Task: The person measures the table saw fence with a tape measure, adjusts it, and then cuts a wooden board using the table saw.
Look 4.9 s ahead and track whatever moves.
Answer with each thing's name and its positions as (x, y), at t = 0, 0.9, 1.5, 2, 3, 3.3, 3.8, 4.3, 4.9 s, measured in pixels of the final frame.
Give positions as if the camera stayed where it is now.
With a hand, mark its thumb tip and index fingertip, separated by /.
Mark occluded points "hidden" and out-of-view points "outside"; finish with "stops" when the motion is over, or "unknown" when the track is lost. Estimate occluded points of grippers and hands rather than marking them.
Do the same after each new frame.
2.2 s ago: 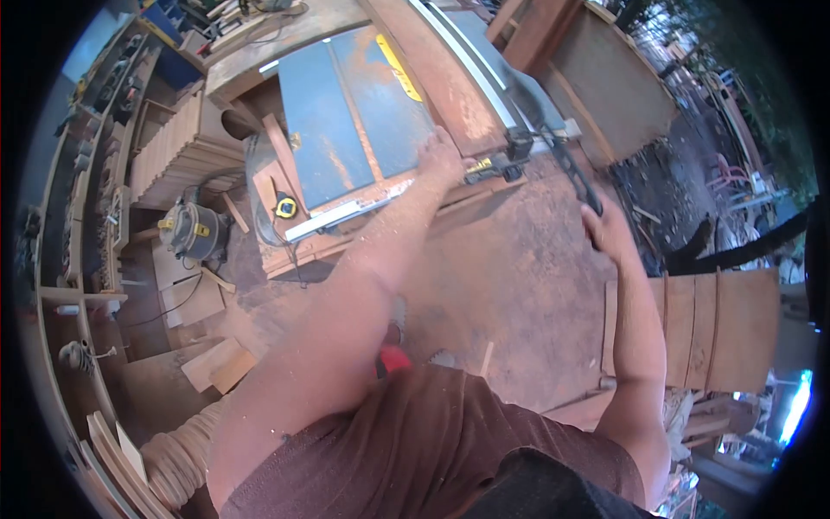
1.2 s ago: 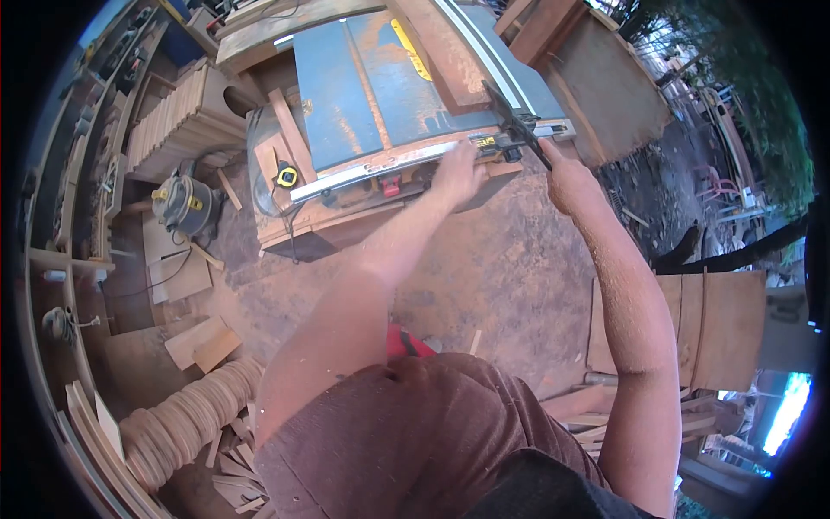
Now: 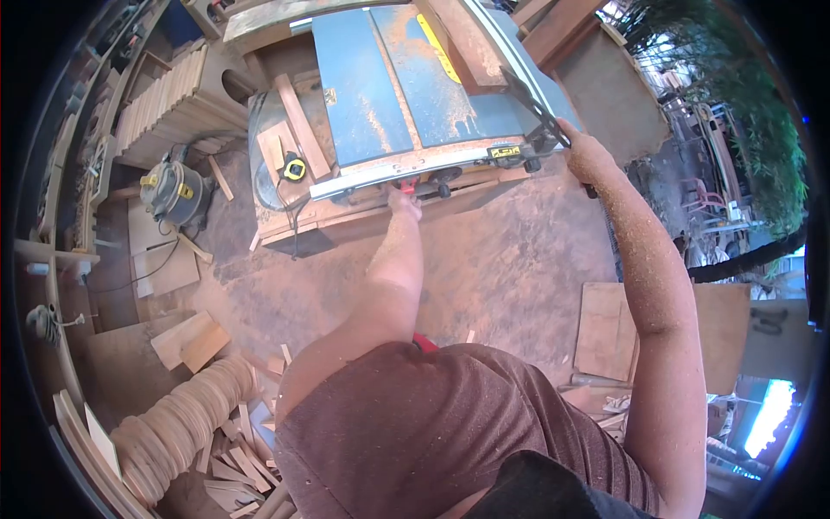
thick wooden board: (460, 32) (449, 19) (446, 13) (442, 8) outside stops
black push stick: (538, 112) (529, 91) (521, 81) (510, 64) hidden hidden (388, 298) (372, 3) (362, 9)
long thin wood offcut strip: hidden hidden hidden hidden hidden hidden (358, 3) outside (324, 3)
left hand: (381, 179)/(405, 181) (391, 184)/(402, 179) (385, 178)/(402, 179) (387, 180)/(403, 178) (313, 303)/(309, 284) (192, 300)/(205, 288) (283, 254)/(283, 243) (224, 285)/(225, 282) (230, 316)/(231, 316)
right hand: (574, 148)/(561, 118) (560, 121)/(548, 94) (552, 107)/(539, 81) (537, 82)/(521, 59) (514, 386)/(518, 380) (484, 428)/(487, 422) (427, 328)/(426, 314) (348, 19)/(357, 16) (344, 32)/(347, 22)

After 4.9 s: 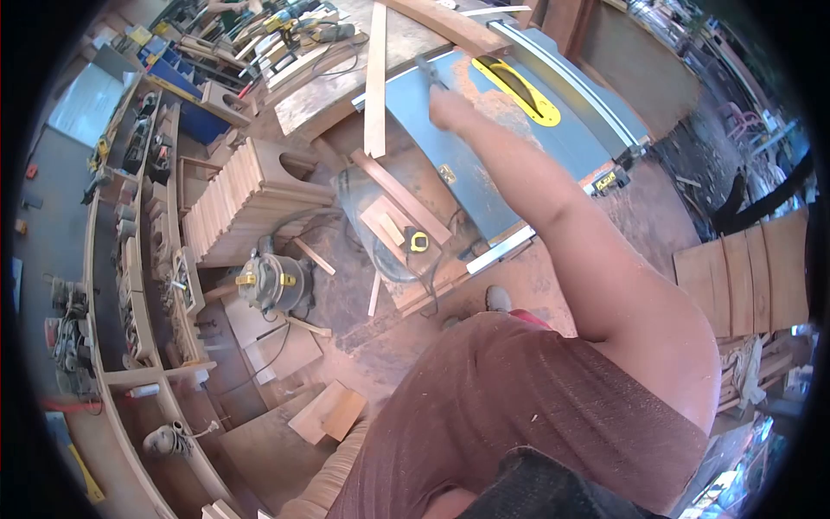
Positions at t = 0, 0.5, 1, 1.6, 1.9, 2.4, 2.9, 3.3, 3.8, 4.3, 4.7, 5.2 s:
thick wooden board: (441, 19) (441, 19) (441, 19) (441, 19) (441, 19) (441, 19) (443, 23) (442, 16) (503, 7) (608, 50) (656, 94) (680, 157)
black push stick: (429, 74) (499, 278) (578, 233) (645, 190) (596, 126) (551, 142) (566, 185) stops
left hand: (389, 387)/(387, 386) (380, 288)/(377, 286) (510, 305)/(500, 308) (677, 212)/(670, 202) (684, 133)/(678, 135) (636, 114)/(632, 114) (614, 107)/(603, 93) (614, 107)/(597, 90) (618, 104)/(598, 88) (641, 62)/(621, 65) (714, 138)/(684, 123) (733, 277)/(701, 267)
right hand: (439, 108)/(433, 96) (571, 327)/(563, 306) (650, 357)/(652, 354) (698, 227)/(695, 226) (682, 156)/(677, 152) (604, 80)/(593, 73) (452, 21)/(451, 32) (448, 11)/(441, 21) outside (605, 36)/(592, 47) (639, 71)/(624, 86) (658, 117)/(640, 128)

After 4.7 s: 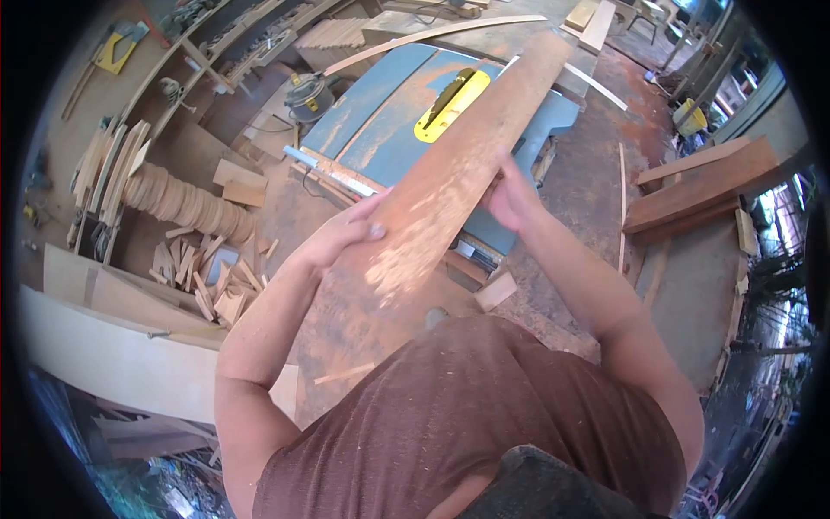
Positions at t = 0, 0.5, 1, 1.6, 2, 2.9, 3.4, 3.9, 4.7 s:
thick wooden board: (464, 162) (406, 249) (310, 203) (350, 179) (333, 163) (344, 156) (329, 152) hidden hidden
left hand: (385, 230)/(401, 187) (285, 378)/(298, 324) (237, 287)/(225, 260) (292, 135)/(302, 105) (357, 91)/(378, 77) (364, 97)/(370, 94) (358, 123)/(371, 102) unknown
right hand: (501, 140)/(478, 148) (459, 200)/(446, 199) (422, 172)/(426, 154) (458, 321)/(486, 266) (296, 302)/(353, 287) (310, 324)/(316, 324) (440, 271)/(444, 270) (507, 250)/(508, 244) (431, 242)/(430, 236)

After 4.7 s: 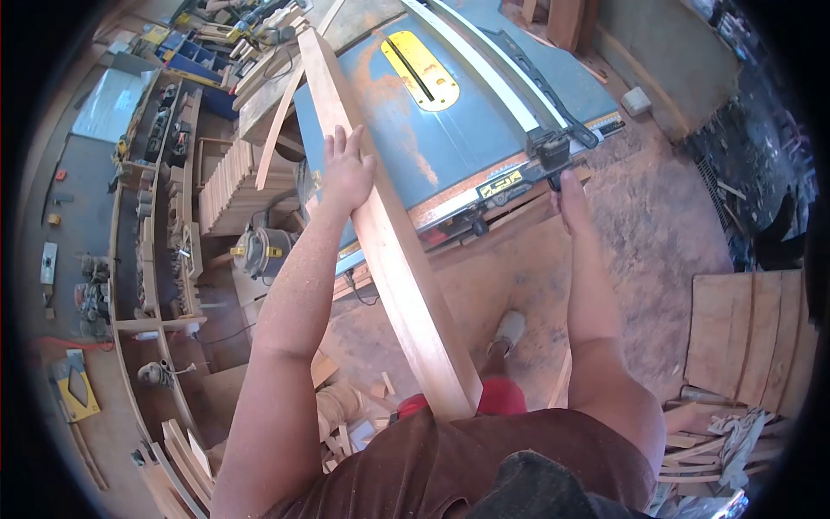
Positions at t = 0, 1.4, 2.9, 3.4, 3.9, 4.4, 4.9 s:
thick wooden board: hidden (381, 221) (378, 212) (380, 211) (381, 214) (399, 198) (363, 212)
right hand: (564, 168)/(551, 170) (473, 223)/(474, 226) (484, 218)/(486, 222) (482, 219)/(484, 221) (473, 225)/(480, 225) (479, 313)/(479, 311) (423, 365)/(447, 313)

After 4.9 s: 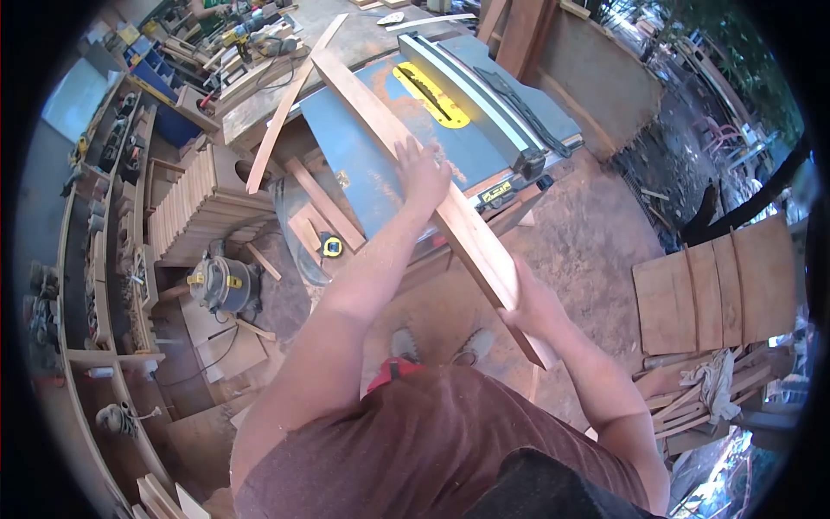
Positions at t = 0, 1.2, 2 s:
thick wooden board: (434, 192) (550, 215) (536, 206)
left hand: (450, 165)/(437, 145) (510, 146)/(520, 116) (504, 116)/(490, 113)
right hand: (506, 309)/(518, 262) (643, 408)/(651, 384) (642, 404)/(652, 392)

